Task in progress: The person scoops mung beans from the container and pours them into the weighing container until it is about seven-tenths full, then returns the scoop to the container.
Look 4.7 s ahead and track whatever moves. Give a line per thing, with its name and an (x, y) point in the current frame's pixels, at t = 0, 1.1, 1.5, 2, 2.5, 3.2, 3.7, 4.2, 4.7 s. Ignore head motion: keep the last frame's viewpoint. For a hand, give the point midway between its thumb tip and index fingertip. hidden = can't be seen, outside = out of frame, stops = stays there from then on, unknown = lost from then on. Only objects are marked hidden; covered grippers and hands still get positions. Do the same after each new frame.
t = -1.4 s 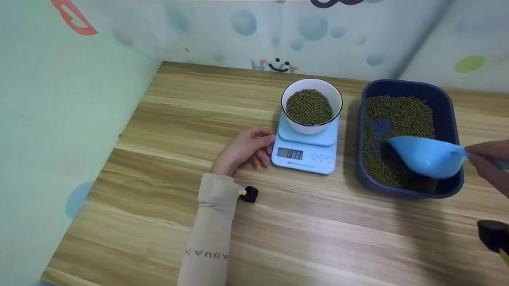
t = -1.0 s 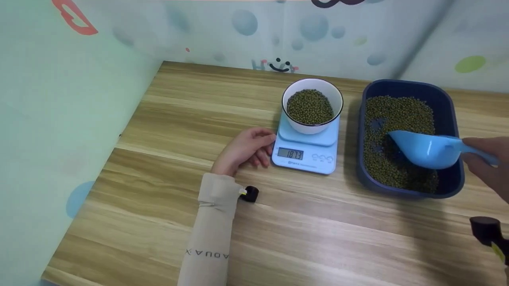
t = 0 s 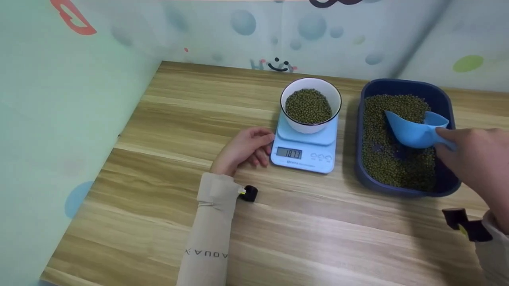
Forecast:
light blue plastic scoop: (418, 130) (404, 121) (401, 118) (398, 116) (396, 115) (430, 95) (450, 84) (415, 95) hidden
right hand: (442, 130) (417, 130) (420, 127) (416, 128) (419, 137) (454, 126) (480, 116) (445, 125) unknown

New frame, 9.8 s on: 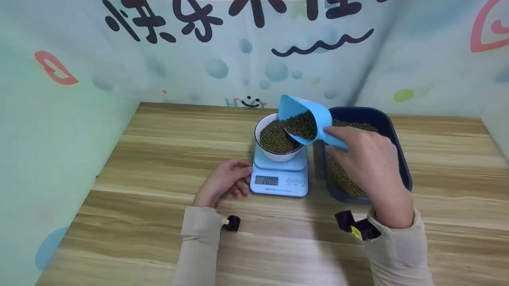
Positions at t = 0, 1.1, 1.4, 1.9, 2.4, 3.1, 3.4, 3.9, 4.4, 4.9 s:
light blue plastic scoop: (306, 120) (305, 117) (302, 116) (299, 118) (300, 117) (308, 112) (307, 112) (298, 113) (291, 116) (299, 114)
right hand: (325, 133) (321, 131) (320, 132) (317, 134) (317, 133) (323, 128) (323, 129) (316, 131) (309, 134) (316, 132)

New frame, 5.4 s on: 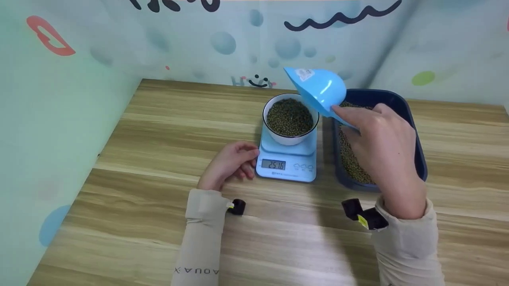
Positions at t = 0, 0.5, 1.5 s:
right hand: (338, 111) (350, 103) unknown

